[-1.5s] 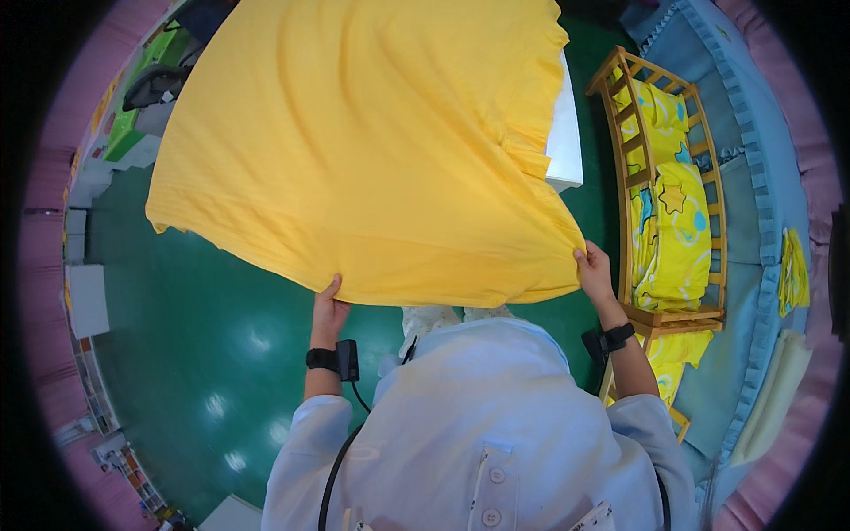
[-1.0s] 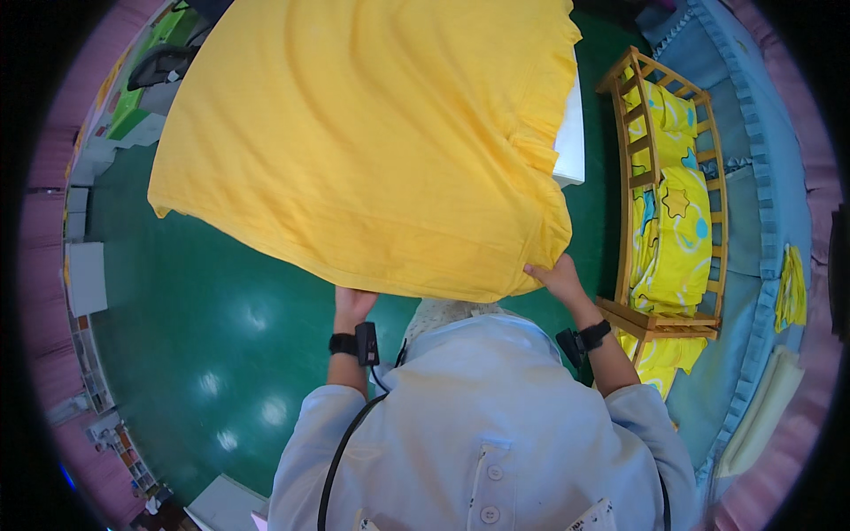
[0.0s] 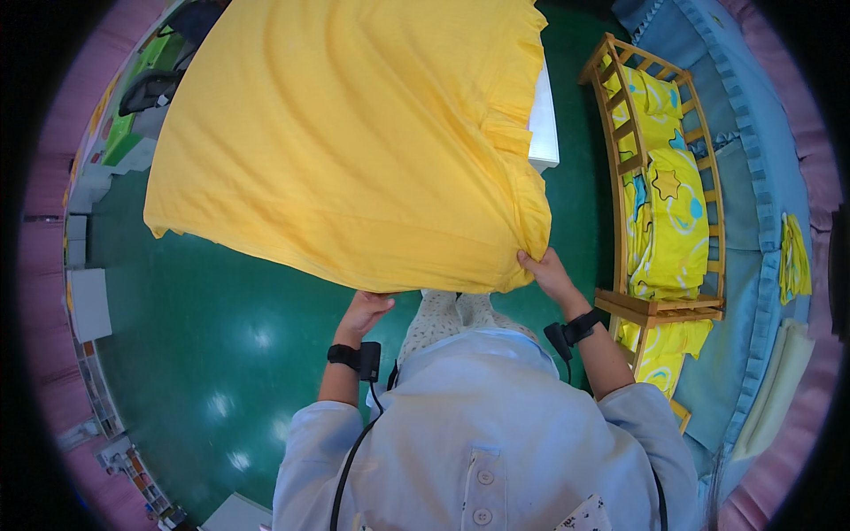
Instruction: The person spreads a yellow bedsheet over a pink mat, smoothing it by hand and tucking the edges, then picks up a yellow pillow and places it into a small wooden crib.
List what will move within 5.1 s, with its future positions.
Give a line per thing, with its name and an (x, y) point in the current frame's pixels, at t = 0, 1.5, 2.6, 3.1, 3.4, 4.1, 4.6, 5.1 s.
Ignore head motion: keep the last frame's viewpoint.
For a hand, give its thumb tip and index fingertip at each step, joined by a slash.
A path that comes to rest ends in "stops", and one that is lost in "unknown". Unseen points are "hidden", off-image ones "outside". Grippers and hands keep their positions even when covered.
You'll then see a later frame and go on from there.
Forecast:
yellow ruffled bedsheet: (359, 143) (362, 91) (386, 41) (421, 9) outside outside outside outside
left hand: (392, 303)/(390, 279) (372, 246)/(357, 237) (505, 57)/(487, 40) (521, 6)/outside outside outside outside outside
right hand: (517, 254)/(514, 242) (531, 218)/(531, 214) (670, 93)/(666, 95) outside outside outside outside outside

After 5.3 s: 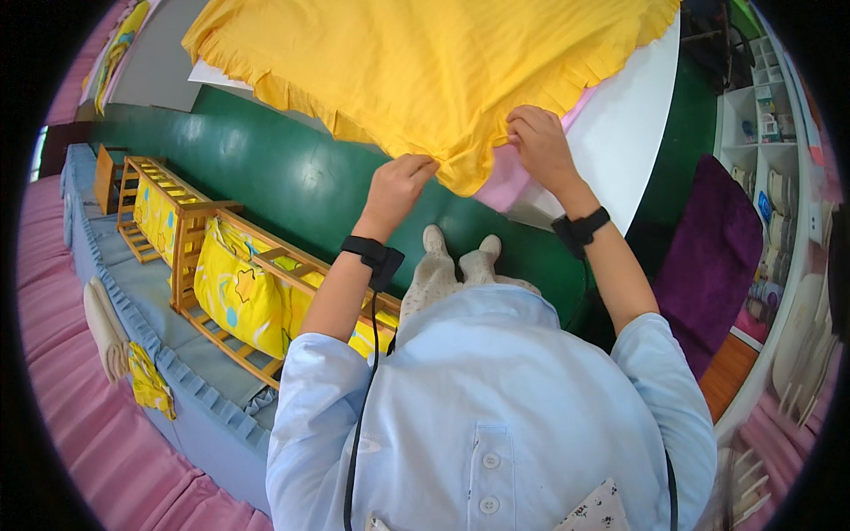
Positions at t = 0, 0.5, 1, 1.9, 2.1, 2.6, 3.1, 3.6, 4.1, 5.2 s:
yellow ruffled bedsheet: (425, 53) (445, 85) (453, 86) (451, 92) (459, 88) (447, 71) (478, 74) (442, 72) (410, 73) outside
left hand: (420, 182)/(432, 168) (453, 234)/(469, 227) (466, 242)/(458, 221) (492, 220)/(491, 199) (479, 217)/(481, 192) (396, 144)/(393, 139) (320, 121)/(330, 125) (316, 113)/(323, 123) (244, 115)/(222, 111) (142, 201)/(136, 195)
right hand: (513, 137)/(513, 129) (591, 204)/(585, 200) (529, 253)/(530, 243) (509, 220)/(513, 211) (524, 228)/(526, 214) (532, 193)/(540, 177) (627, 238)/(630, 228) (625, 251)/(652, 244) (513, 162)/(535, 133) (198, 72)/(195, 66)

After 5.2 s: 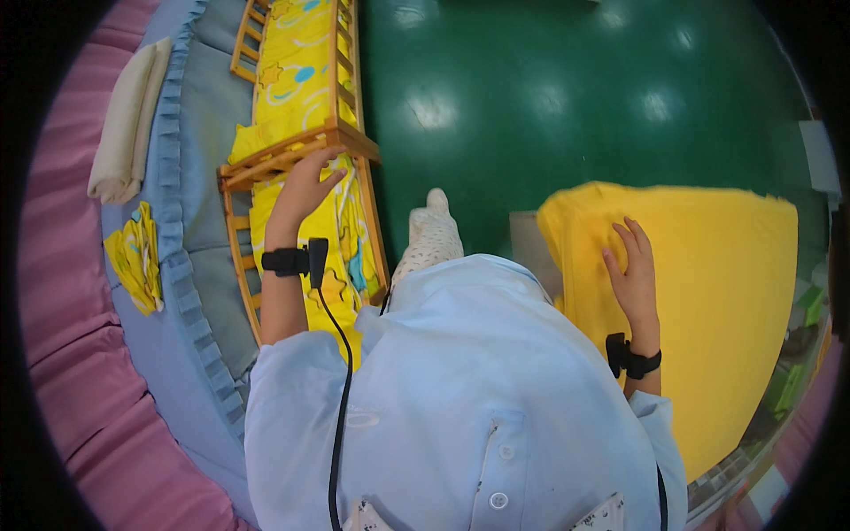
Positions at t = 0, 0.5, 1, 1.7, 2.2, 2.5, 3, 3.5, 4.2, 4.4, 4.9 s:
yellow patterned pillow: (696, 494) (696, 494) (696, 494) (696, 494) (696, 494) outside hidden hidden hidden hidden hidden
left hand: (344, 175)/(341, 143) outside outside outside outside outside unknown
right hand: (614, 254)/(622, 229) (641, 8)/outside outside unknown

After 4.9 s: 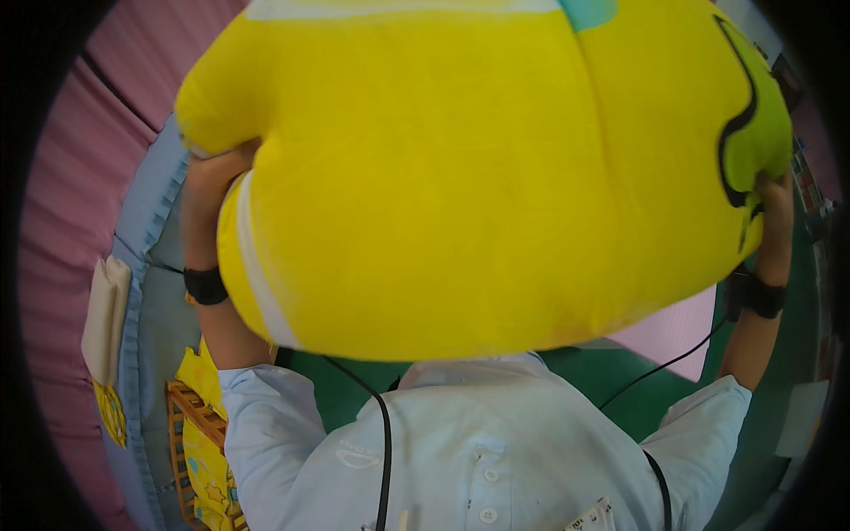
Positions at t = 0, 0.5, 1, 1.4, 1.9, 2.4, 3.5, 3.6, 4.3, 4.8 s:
yellow patterned pillow: (478, 173) (442, 154) (443, 151) (437, 157) (438, 159) (427, 157) (238, 240) (237, 239) (234, 252) (252, 264)
left hand: (251, 145)/(247, 107) (207, 101)/(226, 73) (336, 167)/(338, 157) (299, 126)/(322, 142) (337, 139)/(348, 151) (322, 164)/(336, 166) (194, 275)/(204, 272) (194, 274)/(204, 272) (215, 295)/(218, 299) (244, 295)/(231, 292)
right hand: (760, 171)/(759, 139) (741, 134)/(734, 101) (568, 156)/(562, 146) (560, 137)/(558, 139) (557, 109)/(550, 121) (538, 98)/(532, 110) (252, 165)/(260, 176) (249, 166)/(257, 177) (240, 196)/(247, 191) (272, 240)/(267, 229)

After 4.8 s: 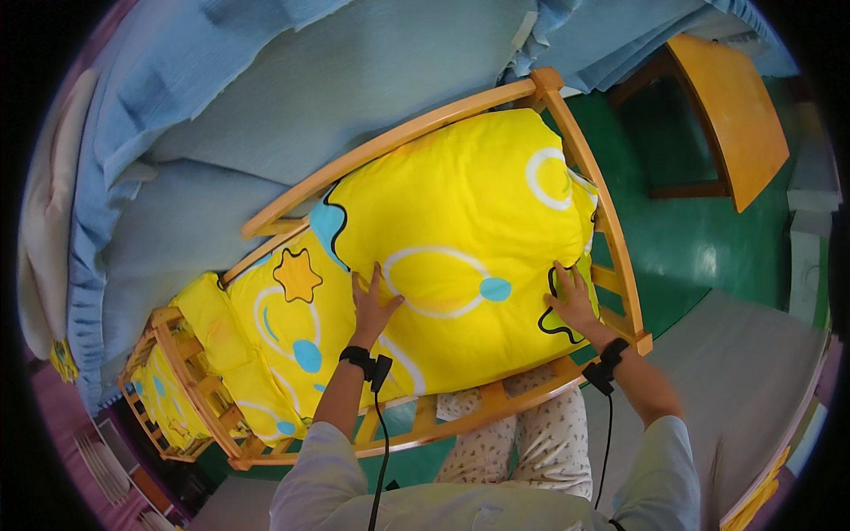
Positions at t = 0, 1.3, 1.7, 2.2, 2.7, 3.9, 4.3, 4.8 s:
yellow patterned pillow: (458, 259) (526, 327) stops
yellow ruffled bedsheet: (757, 496) (757, 496) (757, 496) (757, 496) (757, 496) (725, 518) outside outside
pink mat: (757, 471) (757, 471) (757, 471) (757, 471) (681, 528) (685, 524) outside outside
left hand: (402, 303)/(375, 267) (647, 494)/(680, 441) outside/(694, 523) outside/(702, 517) (682, 506)/(689, 491) (649, 519)/(673, 502) outside outside

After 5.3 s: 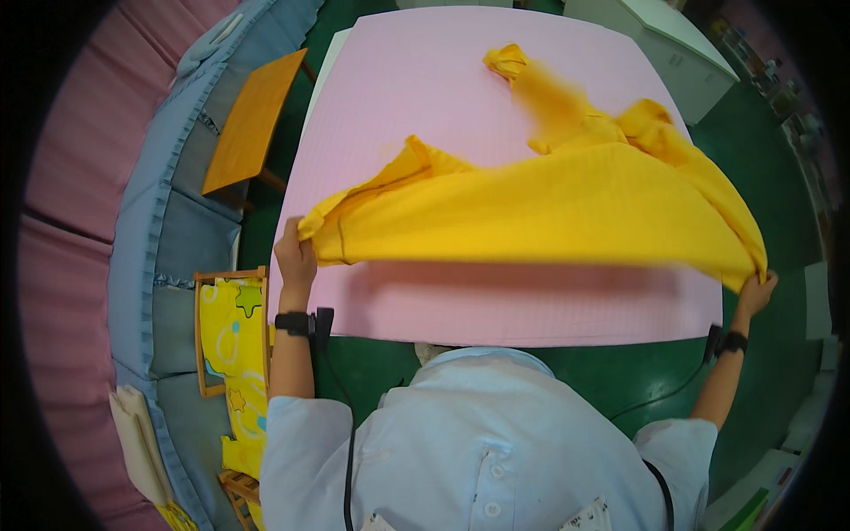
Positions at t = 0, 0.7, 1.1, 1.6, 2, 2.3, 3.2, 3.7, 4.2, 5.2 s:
yellow ruffled bedsheet: (558, 199) (580, 232) (548, 206) (505, 261) (500, 260) (518, 251) (487, 110) (424, 234) (432, 239) (483, 263)
left hand: (312, 231)/(317, 221) (468, 183)/(464, 156) (342, 82)/(343, 69) (267, 343)/(265, 328) (321, 254)/(296, 219) (317, 248)/(312, 236) (188, 148)/(183, 144) (260, 269)/(260, 260) (276, 288)/(283, 285) (284, 300)/(266, 302)
right hand: (751, 269)/(756, 267) (668, 250)/(682, 238) (660, 238)/(666, 225) (585, 202)/(576, 178) (590, 267)/(573, 248) (589, 237)/(569, 201) (743, 179)/(751, 161) (618, 326)/(623, 321) (656, 262)/(671, 260) (678, 317)/(682, 312)

